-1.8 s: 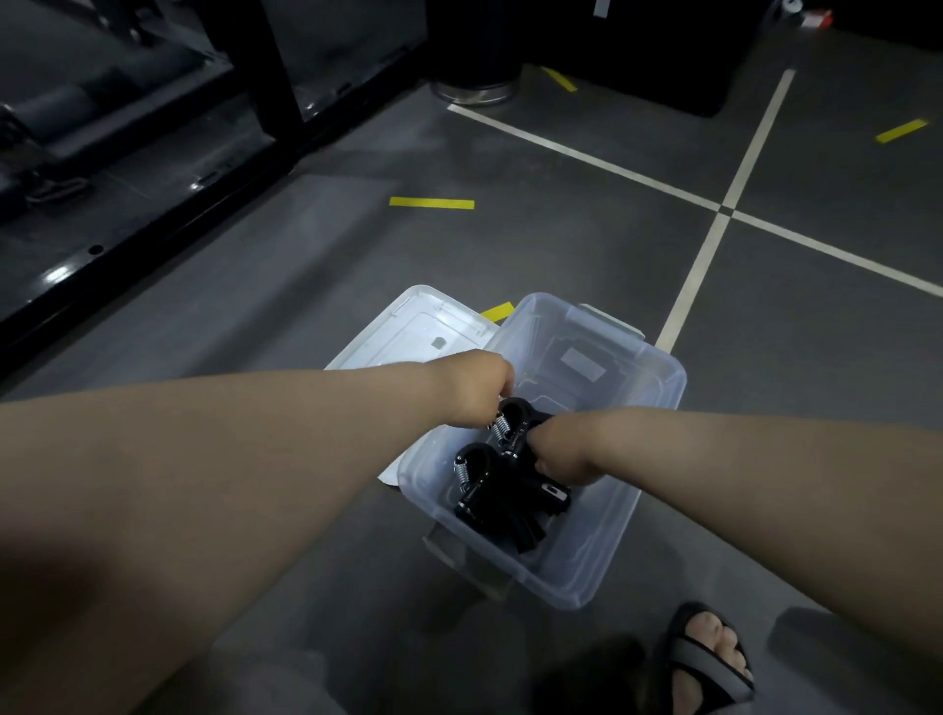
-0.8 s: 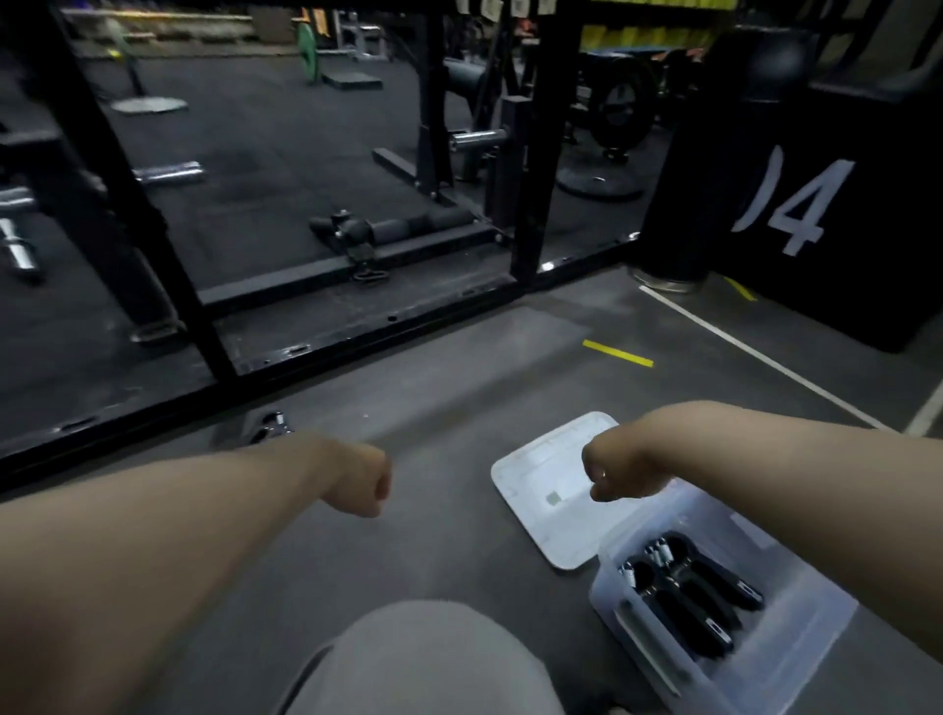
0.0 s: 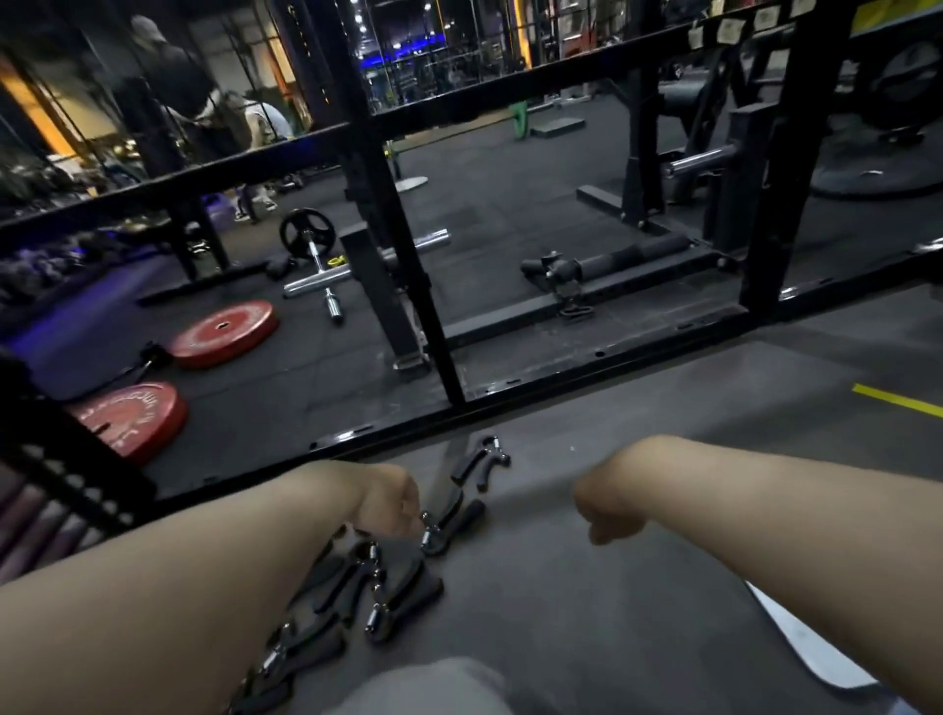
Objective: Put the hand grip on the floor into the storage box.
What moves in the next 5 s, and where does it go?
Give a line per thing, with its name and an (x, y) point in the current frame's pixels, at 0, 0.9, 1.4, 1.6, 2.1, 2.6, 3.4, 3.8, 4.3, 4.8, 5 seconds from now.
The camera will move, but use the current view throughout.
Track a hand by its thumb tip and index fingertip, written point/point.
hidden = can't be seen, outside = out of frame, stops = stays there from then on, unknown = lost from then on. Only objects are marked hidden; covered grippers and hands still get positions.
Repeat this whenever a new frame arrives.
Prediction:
black hand grip: (482, 460) (482, 460) (482, 460) (482, 460) (484, 454) (495, 462) (496, 503) (548, 481) (643, 493) outside outside
left hand: (406, 531)/(410, 524) (370, 487)/(372, 489) (421, 467)/(428, 463) (442, 464)/(445, 460) (459, 472)/(463, 473) (469, 471)/(472, 474) (458, 485)/(467, 469) (499, 462)/(513, 446) (594, 469)/(613, 464) (929, 549)/outside outside
right hand: (599, 530)/(635, 529) (479, 503)/(488, 500) (476, 478)/(479, 473) (475, 484)/(478, 475) (455, 472)/(462, 480) (484, 464)/(476, 476) (502, 492)/(505, 469) (556, 488)/(563, 473) (666, 519)/(662, 500) outside outside

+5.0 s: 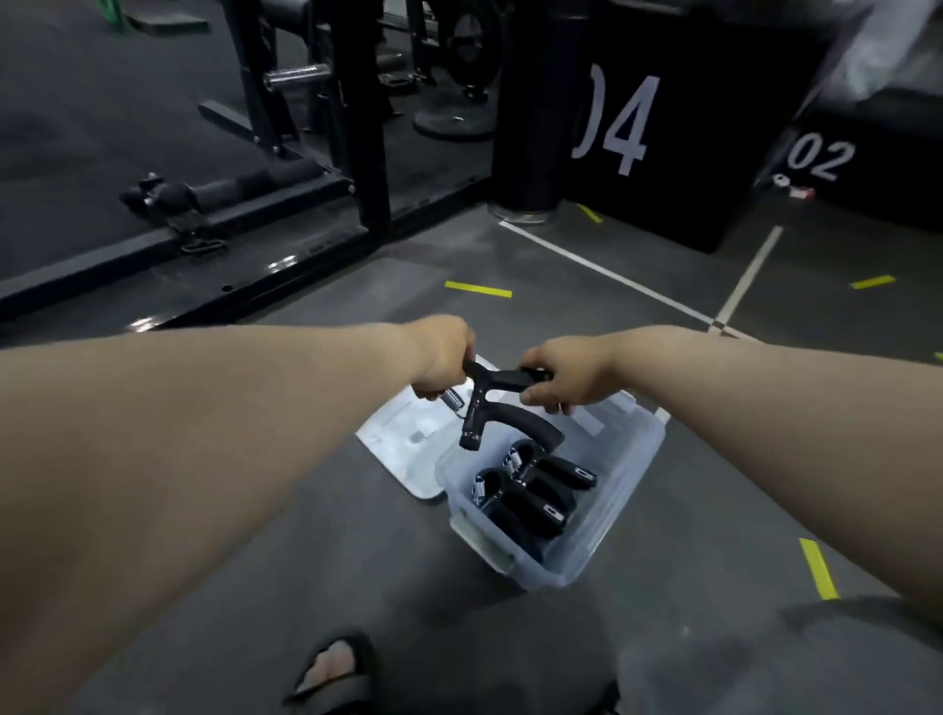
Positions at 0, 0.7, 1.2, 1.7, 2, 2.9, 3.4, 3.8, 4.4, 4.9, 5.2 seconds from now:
black hand grip: (497, 404) (563, 459) (547, 486) (544, 493) (544, 495) (540, 495) (549, 481) (549, 481) hidden hidden hidden
left hand: (450, 371)/(465, 377) (541, 420)/(546, 421) (530, 441)/(536, 443) (533, 442)/(541, 438) (531, 447)/(537, 439) (535, 445)/(538, 443) (473, 359)/(484, 349) (143, 500)/(160, 493) outside unknown
right hand: (522, 397)/(531, 395) (600, 447)/(606, 451) (581, 470)/(586, 469) (584, 478)/(582, 470) (585, 485)/(576, 462) (575, 474)/(574, 456) (518, 369)/(507, 362) (339, 438)/(332, 440) outside/(37, 714) outside outside

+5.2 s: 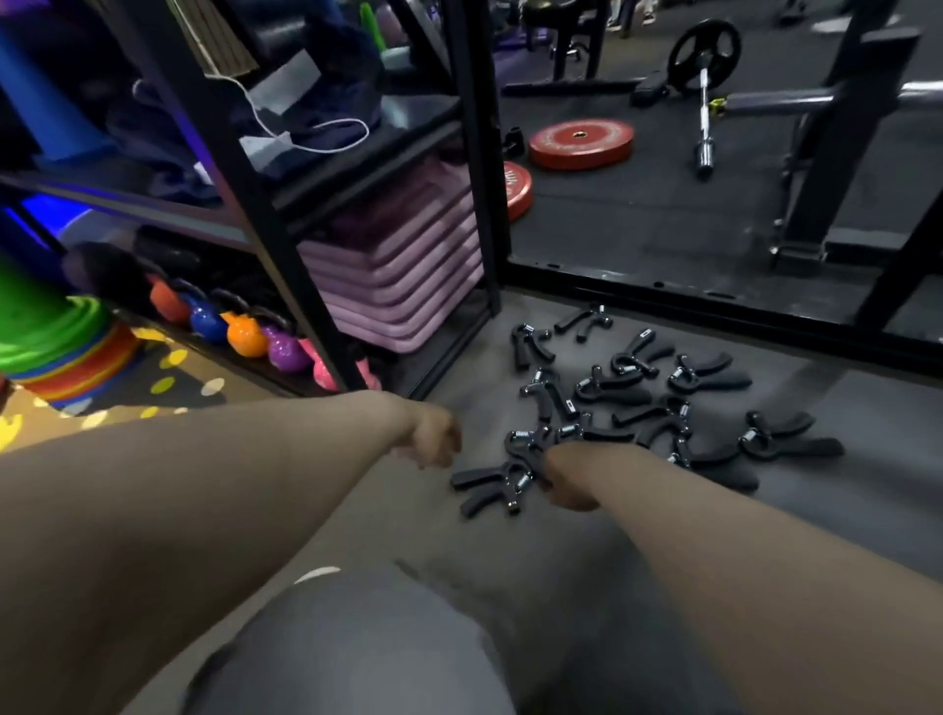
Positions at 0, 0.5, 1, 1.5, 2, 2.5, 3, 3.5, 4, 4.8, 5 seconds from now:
black hand grip: (495, 486) (495, 486) (499, 491) (477, 502) (517, 454) (605, 465) (710, 442) outside outside hidden hidden
left hand: (439, 463)/(450, 453) (451, 459)/(462, 457) (470, 462)/(477, 460) (453, 486)/(458, 470) (505, 465)/(507, 457) (593, 429)/(600, 443) (701, 407)/(697, 406) (939, 506)/outside outside unknown
right hand: (558, 491)/(562, 487) (504, 462)/(487, 487) (514, 486)/(520, 488) (489, 489)/(492, 488) (511, 457)/(508, 455) (620, 489)/(619, 463) (738, 471)/(747, 440) outside unknown

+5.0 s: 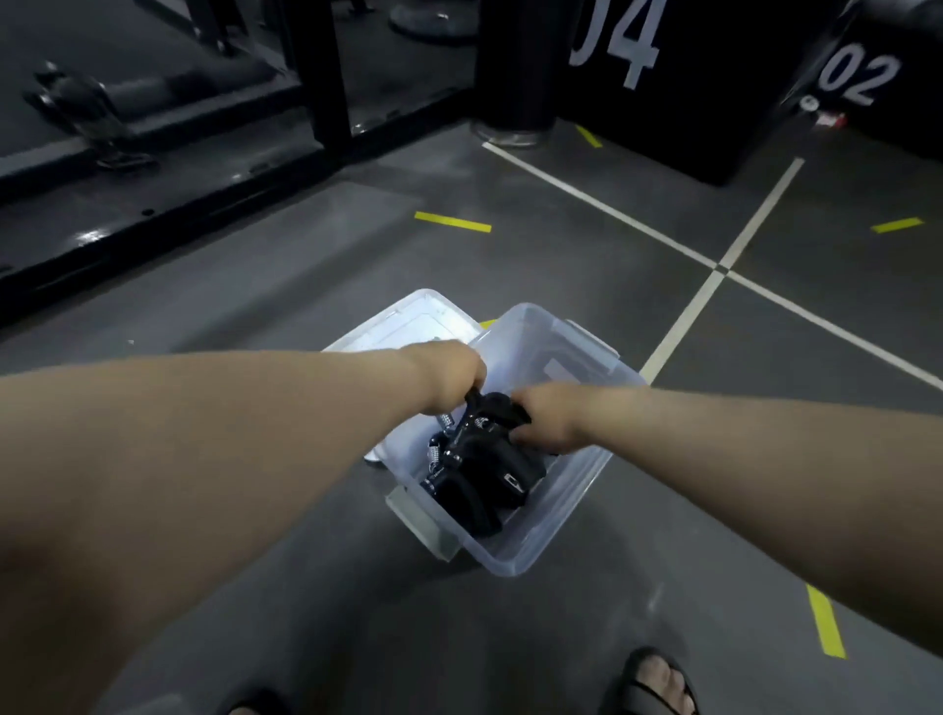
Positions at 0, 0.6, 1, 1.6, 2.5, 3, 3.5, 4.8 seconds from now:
black hand grip: (486, 432) (478, 464) (475, 465) (474, 467) (460, 477) (460, 477) (460, 477) hidden
left hand: (450, 391)/(470, 395) (452, 440)/(457, 445) (451, 437)/(457, 443) (452, 435)/(459, 434) (394, 367)/(405, 350) (123, 429)/(144, 428) outside unknown
right hand: (511, 435)/(516, 422) (509, 489)/(508, 459) (500, 506)/(503, 466) (499, 506)/(494, 454) (496, 449)/(508, 440) (332, 466)/(360, 448) (145, 511)/(199, 477) unknown

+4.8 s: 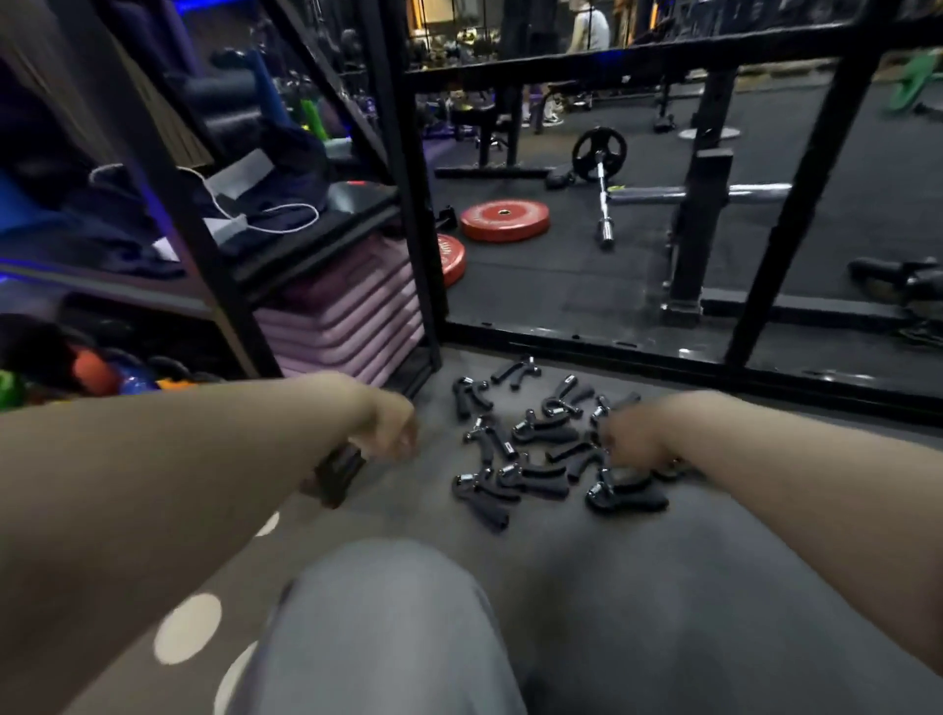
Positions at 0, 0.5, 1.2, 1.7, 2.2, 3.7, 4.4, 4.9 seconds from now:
black hand grip: (470, 394) (470, 394) (470, 394) (470, 390) (471, 403) (566, 412) (674, 374) (818, 410)
left hand: (389, 452)/(399, 454) (437, 401)/(439, 403) (448, 382)/(450, 387) (461, 408)/(470, 402) (454, 418)/(460, 417) (535, 398)/(542, 388) (631, 343)/(672, 343) (753, 383)/(784, 385)
right hand: (608, 460)/(620, 455) (557, 421)/(572, 419) (488, 394)/(489, 393) (480, 412)/(480, 402) (466, 429)/(464, 422) (585, 436)/(587, 396) (745, 391)/(733, 383) (853, 405)/(873, 405)

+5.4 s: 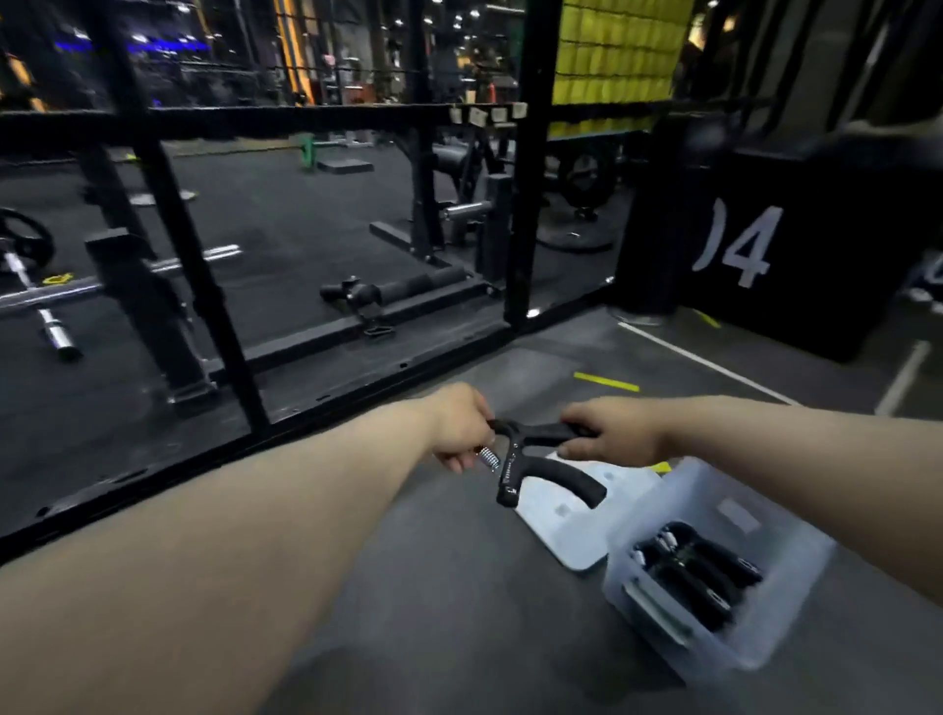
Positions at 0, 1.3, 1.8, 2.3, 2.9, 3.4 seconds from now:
black hand grip: (532, 460) (734, 515) (715, 541) (716, 547) (711, 541) (711, 541)
left hand: (484, 435)/(494, 430) (690, 496)/(692, 503) (685, 518)/(686, 525) (682, 525)/(685, 526) (707, 494)/(724, 495) (625, 459)/(624, 464)
right hand: (558, 451)/(579, 447) (753, 522)/(755, 519) (742, 563)/(744, 562) (751, 570)/(746, 564) (731, 533)/(734, 523) (682, 473)/(689, 476)

